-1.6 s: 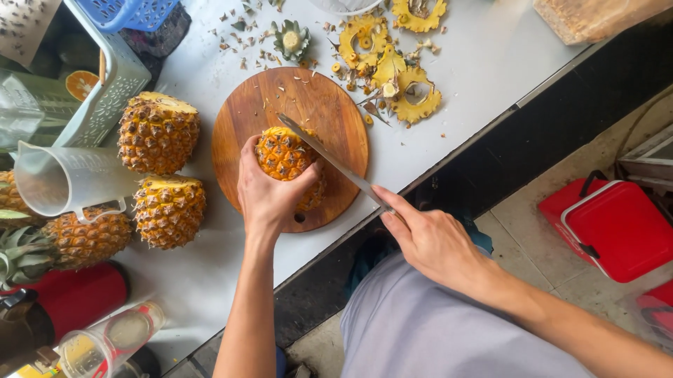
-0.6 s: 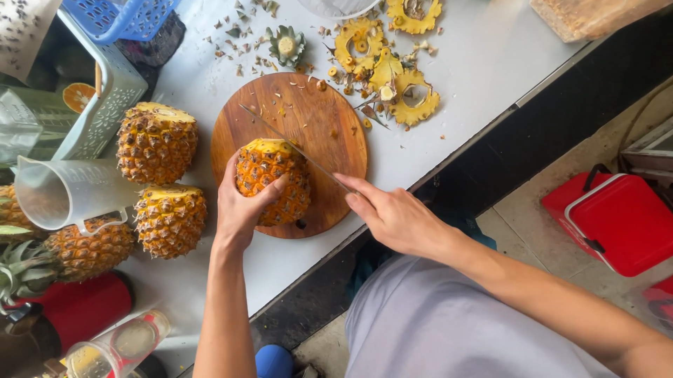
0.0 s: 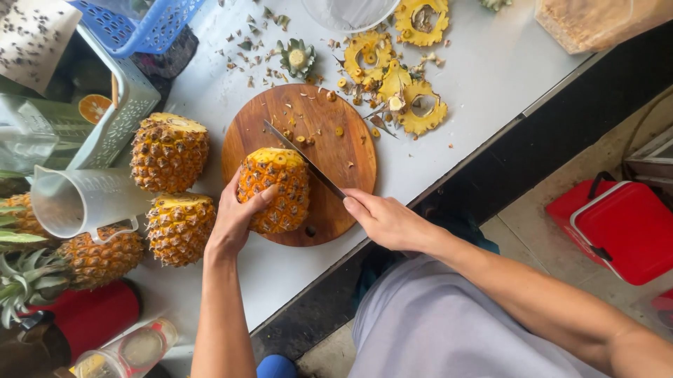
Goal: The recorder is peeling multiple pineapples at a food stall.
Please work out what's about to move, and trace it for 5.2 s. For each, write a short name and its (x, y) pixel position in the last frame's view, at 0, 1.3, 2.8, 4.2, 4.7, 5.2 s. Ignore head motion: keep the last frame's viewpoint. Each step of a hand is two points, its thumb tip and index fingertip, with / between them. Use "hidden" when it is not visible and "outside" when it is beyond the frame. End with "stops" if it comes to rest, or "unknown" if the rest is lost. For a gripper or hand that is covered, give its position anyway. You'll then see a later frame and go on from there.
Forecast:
long kitchen knife: (313, 168) (339, 166) (306, 161) (334, 162) (328, 185) (342, 132)
trimmed pineapple: (273, 189) (287, 172) (271, 185) (294, 177) (248, 219) (283, 174)
left hand: (269, 191)/(263, 160) (310, 178)/(252, 137) (269, 194)/(256, 152) (316, 172)/(262, 146) (232, 221)/(212, 202) (273, 190)/(252, 195)
right hand: (354, 206)/(349, 191) (380, 215)/(372, 182) (347, 199)/(342, 183) (376, 207)/(368, 179) (374, 199)/(366, 190) (384, 175)/(379, 155)

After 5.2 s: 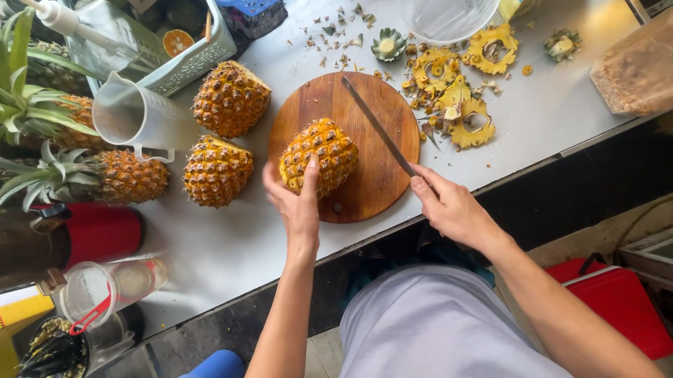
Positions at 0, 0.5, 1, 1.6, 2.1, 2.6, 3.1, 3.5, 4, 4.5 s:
long kitchen knife: (384, 134) (379, 146) (377, 149) (361, 135) (375, 164) (367, 162) (363, 169) (416, 151) (396, 164) (376, 138)
trimmed pineapple: (318, 159) (337, 150) (340, 148) (332, 153) (326, 157) (320, 162) (307, 160) (294, 152) (350, 152) (342, 154)
left hand: (308, 167)/(281, 172) (361, 167)/(315, 117) (364, 162)/(321, 115) (353, 161)/(315, 117) (344, 161)/(307, 118) (327, 163)/(302, 122) (296, 158)/(275, 115) (320, 145)/(270, 117) (374, 151)/(323, 113) (360, 154)/(323, 114)
right hand: (413, 182)/(409, 166) (410, 200)/(406, 174) (404, 200)/(404, 172) (394, 188)/(392, 163) (408, 214)/(403, 186) (386, 194)/(382, 175) (390, 201)/(385, 187) (432, 189)/(432, 170) (422, 216)/(422, 182) (403, 187)/(402, 161)

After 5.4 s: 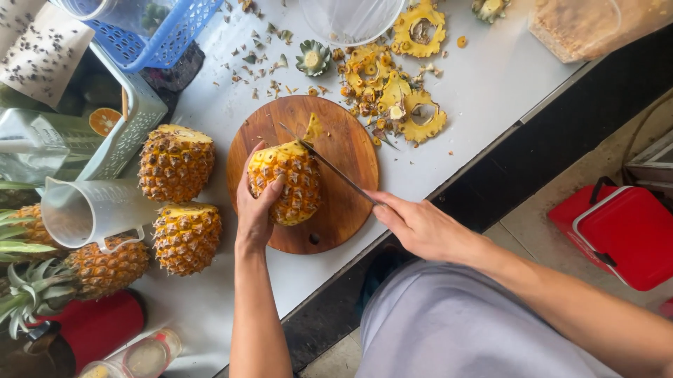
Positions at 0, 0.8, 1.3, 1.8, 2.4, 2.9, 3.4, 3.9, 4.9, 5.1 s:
long kitchen knife: (343, 176) (367, 171) (347, 168) (316, 143) (327, 165) (328, 174) (328, 169) (348, 177) (309, 159) (321, 163)
trimmed pineapple: (284, 183) (275, 177) (300, 168) (292, 174) (280, 176) (276, 182) (267, 187) (298, 173) (289, 184) (287, 182)
left hand: (279, 183)/(261, 145) (289, 167)/(249, 151) (323, 159)/(267, 147) (313, 169)/(268, 148) (274, 171)/(263, 152) (262, 181)/(251, 150) (274, 177)/(240, 166) (322, 165)/(263, 147) (302, 177)/(259, 154) (303, 179)/(259, 155)
right hand: (376, 211)/(367, 192) (382, 200)/(376, 174) (387, 215)/(381, 180) (361, 193)/(356, 164) (365, 207)/(356, 183) (362, 201)/(358, 190) (368, 213)/(359, 180) (394, 227)/(384, 188) (355, 204)/(346, 172) (362, 206)/(354, 177)

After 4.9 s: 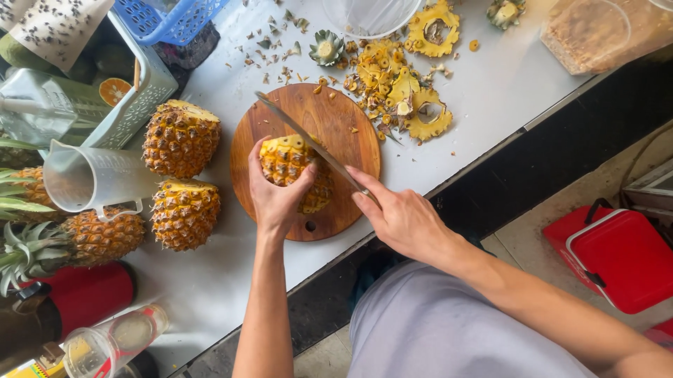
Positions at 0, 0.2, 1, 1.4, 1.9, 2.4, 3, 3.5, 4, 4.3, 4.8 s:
long kitchen knife: (318, 148) (329, 154) (362, 107) (339, 133) (351, 134) (364, 132) (348, 150) (353, 163) (353, 161) (357, 170) (325, 152)
trimmed pineapple: (294, 172) (293, 170) (191, 299) stops
trimmed pineapple: (185, 213) (185, 213) (185, 213) (198, 193) (267, 190) (316, 140) (321, 152) (313, 162) (315, 162) (301, 172) (298, 173)
left hand: (309, 166)/(268, 139) (310, 168)/(268, 140) (205, 296)/(140, 288) (238, 212)/(148, 186) (273, 223)/(253, 162) (334, 171)/(305, 113) (347, 177)/(292, 132) (338, 180)/(287, 134) (335, 183)/(288, 135) (319, 181)/(275, 137) (318, 181)/(271, 140)
right hand: (359, 197)/(353, 165) (367, 200)/(361, 171) (396, 138)/(392, 144) (379, 168)/(373, 155) (390, 169)/(385, 152) (396, 174)/(392, 155) (389, 203)/(386, 175) (395, 215)/(389, 186) (386, 208)/(380, 181) (393, 217)/(384, 194) (364, 207)/(361, 176)

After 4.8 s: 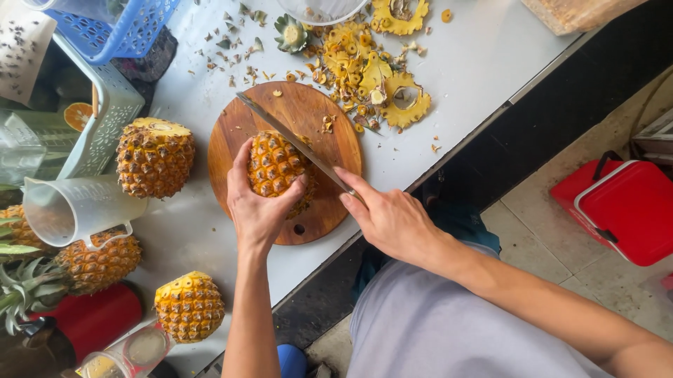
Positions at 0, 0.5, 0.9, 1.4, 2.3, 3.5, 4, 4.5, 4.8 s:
long kitchen knife: (302, 147) (335, 175) (312, 163) (376, 127) (334, 152) (331, 152) (321, 149) (374, 124) (373, 163)
trimmed pineapple: (279, 171) (272, 173) (268, 177) (240, 153) (302, 163) (288, 170) (286, 174) (261, 175) (267, 163)
left hand: (299, 177)/(245, 140) (286, 180)/(246, 142) (272, 183)/(246, 146) (267, 165)/(205, 133) (323, 176)/(265, 134) (297, 186)/(260, 141) (284, 187)/(253, 146) (233, 187)/(183, 144) (293, 165)/(230, 130)
right hand: (349, 201)/(344, 168) (369, 212)/(360, 189) (346, 202)/(344, 188) (408, 176)/(406, 151) (380, 207)/(373, 172) (373, 203)/(366, 180) (361, 198)/(356, 181) (409, 177)/(403, 159) (402, 202)/(392, 174)

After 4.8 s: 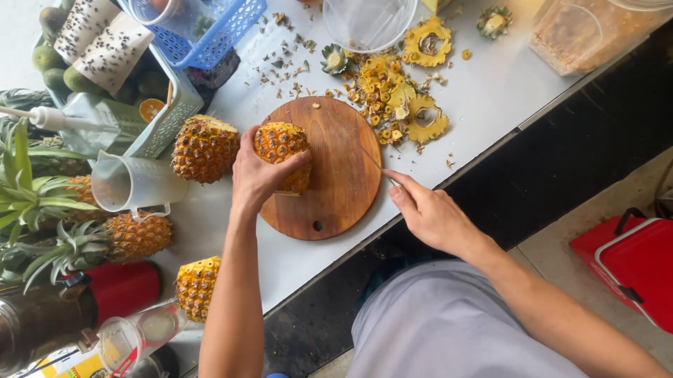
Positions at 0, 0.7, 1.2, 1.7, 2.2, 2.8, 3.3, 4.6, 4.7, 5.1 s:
long kitchen knife: (370, 158) (327, 133) (323, 133) (332, 147) (345, 168) (351, 148) (329, 158) (319, 151) (330, 176) (368, 83)
trimmed pineapple: (282, 156) (311, 162) (308, 161) (303, 164) (295, 165) (264, 178) (301, 168) (299, 178) (284, 180) (254, 190)
left hand: (303, 156)/(255, 127) (330, 166)/(287, 133) (327, 167)/(285, 134) (318, 170)/(285, 136) (295, 168)/(277, 138) (270, 166)/(244, 151) (323, 166)/(276, 141) (314, 182)/(277, 147) (289, 179)/(258, 155) (241, 197)/(190, 196)
right hand: (392, 190)/(387, 171) (360, 180)/(358, 156) (356, 178)/(354, 154) (366, 193)/(363, 169) (372, 207)/(366, 188) (379, 180)/(379, 165) (368, 204)/(366, 175) (353, 191)/(352, 177) (359, 198)/(357, 184) (394, 134)/(392, 124)

